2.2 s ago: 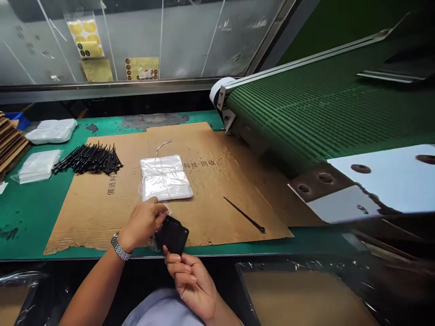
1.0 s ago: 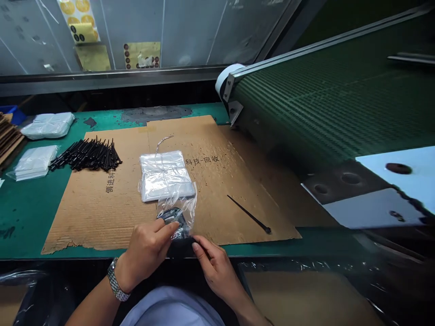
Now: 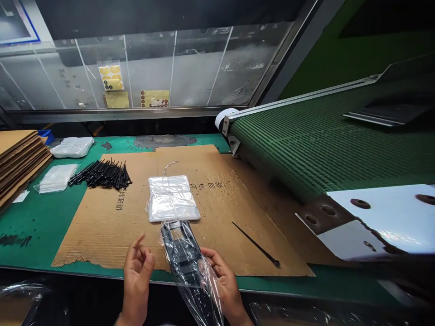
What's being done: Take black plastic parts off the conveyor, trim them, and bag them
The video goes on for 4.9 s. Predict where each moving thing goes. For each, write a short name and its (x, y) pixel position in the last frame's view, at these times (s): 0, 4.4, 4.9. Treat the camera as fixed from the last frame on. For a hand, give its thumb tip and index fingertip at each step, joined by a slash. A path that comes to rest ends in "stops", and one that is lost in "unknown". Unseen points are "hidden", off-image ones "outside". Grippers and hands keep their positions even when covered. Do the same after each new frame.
black plastic housing: (386, 112) (416, 98) (183, 259)
right hand: (195, 262)/(192, 252) outside (209, 302)/(197, 290)

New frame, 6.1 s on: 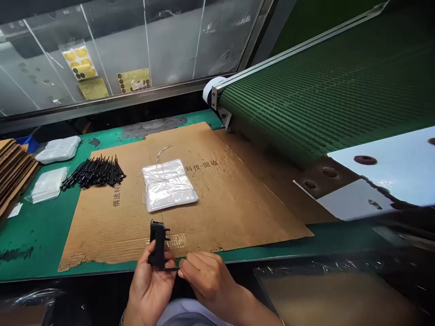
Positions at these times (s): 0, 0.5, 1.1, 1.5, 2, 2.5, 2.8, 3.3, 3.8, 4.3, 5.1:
black plastic housing: (158, 245) (164, 257) (172, 272) (170, 271) (167, 260) (169, 269) (175, 288) (181, 312) (165, 294) (185, 253) (171, 272)
thin black trimming tool: (181, 270) (193, 246) (196, 272) (199, 288) (196, 289) (197, 280) (199, 254) (199, 281) outside (216, 274) (192, 272)
left hand: (155, 242)/(157, 242) (163, 255)/(163, 254) (170, 269)/(169, 267) (169, 269)/(166, 269) (167, 260)/(167, 261) (169, 265)/(164, 258) (176, 285)/(176, 270) (172, 306)/(168, 303) (162, 277)/(163, 284) (152, 237)/(152, 216) (168, 252)/(171, 240)
right hand: (181, 267)/(186, 280) (194, 245)/(199, 262) (191, 271)/(199, 285) (197, 286)/(209, 299) (193, 287)/(200, 305) (192, 275)/(195, 296) (197, 253)/(201, 272) (193, 278)/(201, 296) (208, 325)/outside (192, 266)/(197, 274) (187, 266)/(194, 278)

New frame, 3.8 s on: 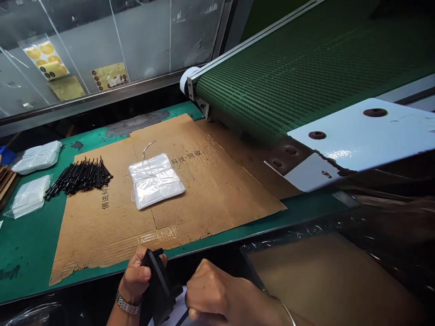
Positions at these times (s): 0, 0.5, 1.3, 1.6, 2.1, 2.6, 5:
black plastic housing: (159, 286) (175, 244) (162, 265) (157, 261) (165, 267) (145, 275) (173, 222)
thin black trimming tool: (190, 311) (199, 260) (176, 262) (177, 297) (179, 255) (190, 223) (241, 199)
left hand: (152, 271)/(155, 277) (139, 233)/(140, 213) (156, 246)/(160, 234) (151, 242)/(154, 230) (154, 246)/(152, 226) (154, 250)/(167, 233) unknown
right hand: (194, 308)/(210, 320) (179, 255)/(185, 262) (173, 256)/(182, 266) (182, 296)/(195, 298) (176, 252)/(183, 270) (188, 221)/(191, 234) (147, 196)/(147, 193)

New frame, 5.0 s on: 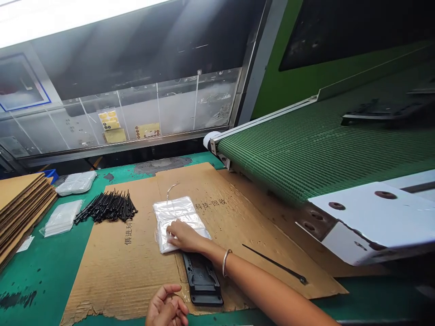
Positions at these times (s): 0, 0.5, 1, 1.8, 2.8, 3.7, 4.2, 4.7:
black plastic housing: (202, 277) (202, 277) (202, 277) (202, 277) (202, 277) (202, 277) (199, 278) outside
clear plastic bag: hidden hidden (177, 223) (187, 287) (221, 267) (188, 283) (169, 276) (182, 279)
right hand: (169, 240)/(169, 237) (165, 233)/(177, 233) (166, 209)/(170, 215) (208, 291)/(216, 296) outside (190, 300)/(184, 305) (209, 281)/(218, 296) (216, 318)/outside

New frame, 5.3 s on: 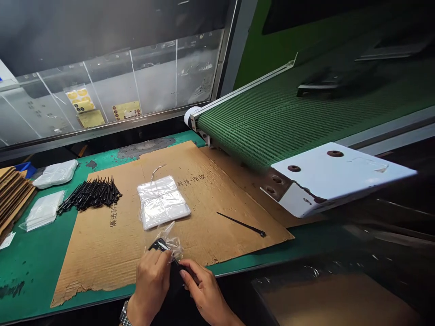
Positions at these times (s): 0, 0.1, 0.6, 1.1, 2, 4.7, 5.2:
black plastic housing: (169, 263) (168, 255) (166, 256) (169, 274) (150, 262) hidden hidden
clear plastic bag: (167, 244) (165, 246) (172, 256) (173, 272) (155, 267) hidden hidden
black plastic housing: (326, 84) (326, 84) (326, 84) (326, 84) (326, 84) outside (169, 245)
left hand: (165, 257)/(171, 257) (170, 265)/(177, 262) (210, 304)/(217, 303) (152, 253)/(153, 240) (144, 253)/(144, 251) unknown
right hand: (180, 267)/(177, 267) (182, 259)/(182, 258) (180, 253)/(181, 240) (179, 261)/(181, 264) (160, 281)/(161, 281) (322, 70)/(328, 73) (169, 266)/(175, 267)

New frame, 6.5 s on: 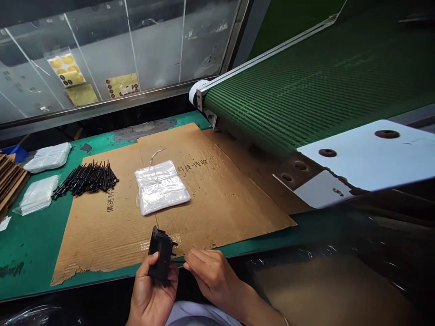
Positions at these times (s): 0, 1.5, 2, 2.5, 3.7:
black plastic housing: (160, 255) (170, 272) (172, 296) (177, 308) (165, 265)
thin black trimming tool: (188, 264) (194, 289) (199, 257) (194, 277) (201, 271)
left hand: (158, 254)/(156, 251) (168, 257)/(166, 238) (169, 280)/(168, 257) (168, 292)/(165, 268) (166, 250)/(163, 231)
right hand: (187, 259)/(192, 275) (194, 284)/(198, 300) (195, 253)/(201, 271) (192, 280)/(199, 297) (204, 278)/(199, 286)

